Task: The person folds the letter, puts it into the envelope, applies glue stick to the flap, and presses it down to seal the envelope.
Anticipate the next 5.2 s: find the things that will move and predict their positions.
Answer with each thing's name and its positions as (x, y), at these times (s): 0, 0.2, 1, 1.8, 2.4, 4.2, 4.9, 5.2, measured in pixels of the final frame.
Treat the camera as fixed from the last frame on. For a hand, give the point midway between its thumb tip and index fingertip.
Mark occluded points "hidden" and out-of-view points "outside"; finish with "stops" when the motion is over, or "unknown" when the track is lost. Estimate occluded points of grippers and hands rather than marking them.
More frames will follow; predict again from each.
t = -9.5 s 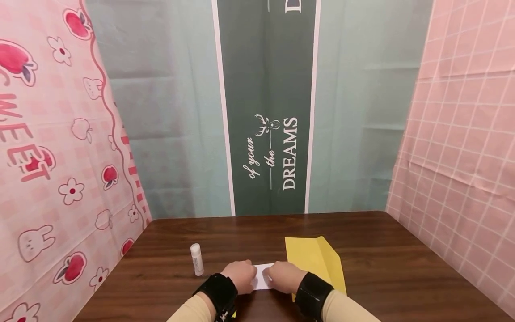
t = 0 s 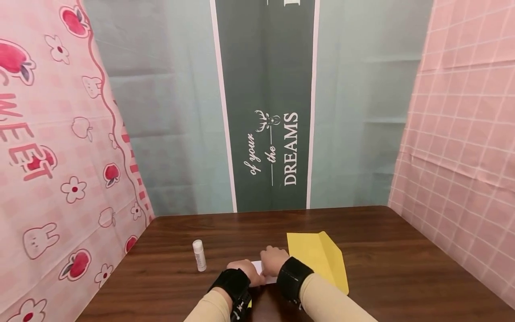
folded white paper letter: (265, 272) (263, 272) (264, 269) (279, 256) (307, 251) (363, 254) (365, 268) (364, 269)
right hand: (269, 273) (270, 275) (272, 264) (290, 254) (318, 248) (378, 255) (380, 270) unknown

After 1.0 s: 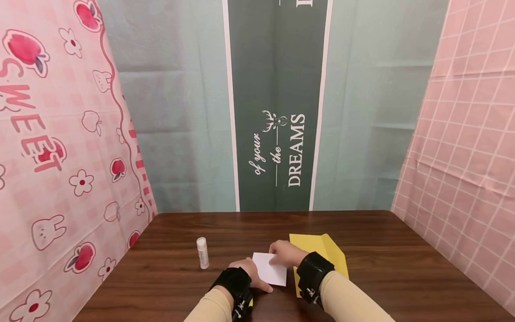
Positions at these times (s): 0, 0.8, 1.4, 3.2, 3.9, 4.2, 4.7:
folded white paper letter: (270, 269) (285, 257) (313, 253) (369, 258) (370, 272) stops
right hand: (276, 265) (294, 255) (321, 250) (382, 260) (383, 274) unknown

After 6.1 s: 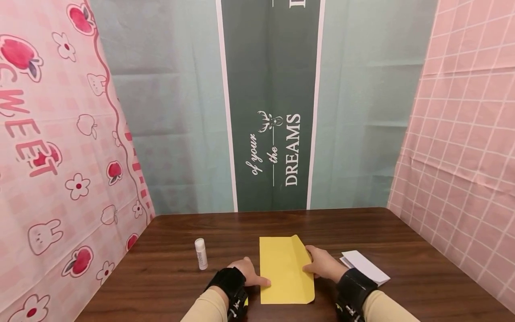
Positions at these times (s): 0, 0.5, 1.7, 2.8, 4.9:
yellow envelope: (286, 270) (276, 272) (272, 274) (272, 270) (272, 267)
left hand: (261, 277) (262, 278) (261, 277) (287, 305) (300, 304)
right hand: (310, 263) (301, 265) (290, 276) (287, 276) (363, 264)

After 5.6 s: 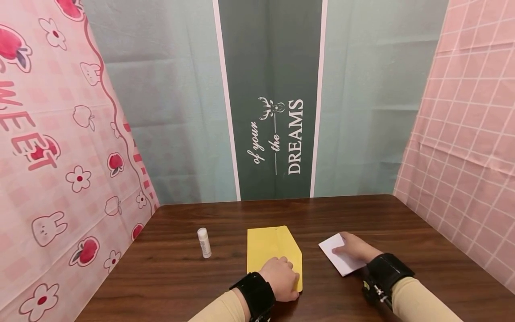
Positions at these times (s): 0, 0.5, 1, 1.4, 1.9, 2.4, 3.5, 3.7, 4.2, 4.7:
folded white paper letter: (342, 254) (327, 255) (317, 256) (307, 255) (296, 252) (292, 251) (291, 253) (291, 253) (293, 256) (296, 260)
left hand: (301, 293) (302, 293) (301, 293) (301, 293) (300, 294) (301, 297) (254, 269) (255, 269) (259, 271) (262, 271)
right hand: (344, 246) (328, 248) (317, 249) (309, 245) (300, 250) (296, 252) (294, 257) (295, 257) (300, 254) (305, 259)

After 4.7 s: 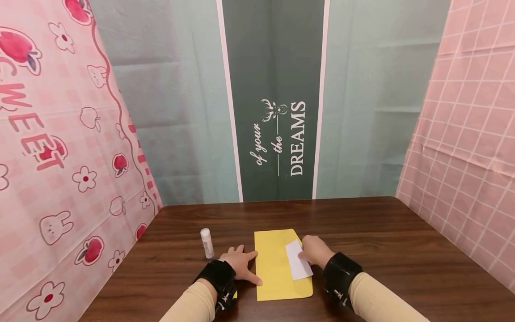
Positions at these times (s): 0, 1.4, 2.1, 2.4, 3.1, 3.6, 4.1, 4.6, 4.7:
right hand: (307, 260) (298, 260) (296, 261) (294, 261) (293, 262) (290, 259) (290, 252) stops

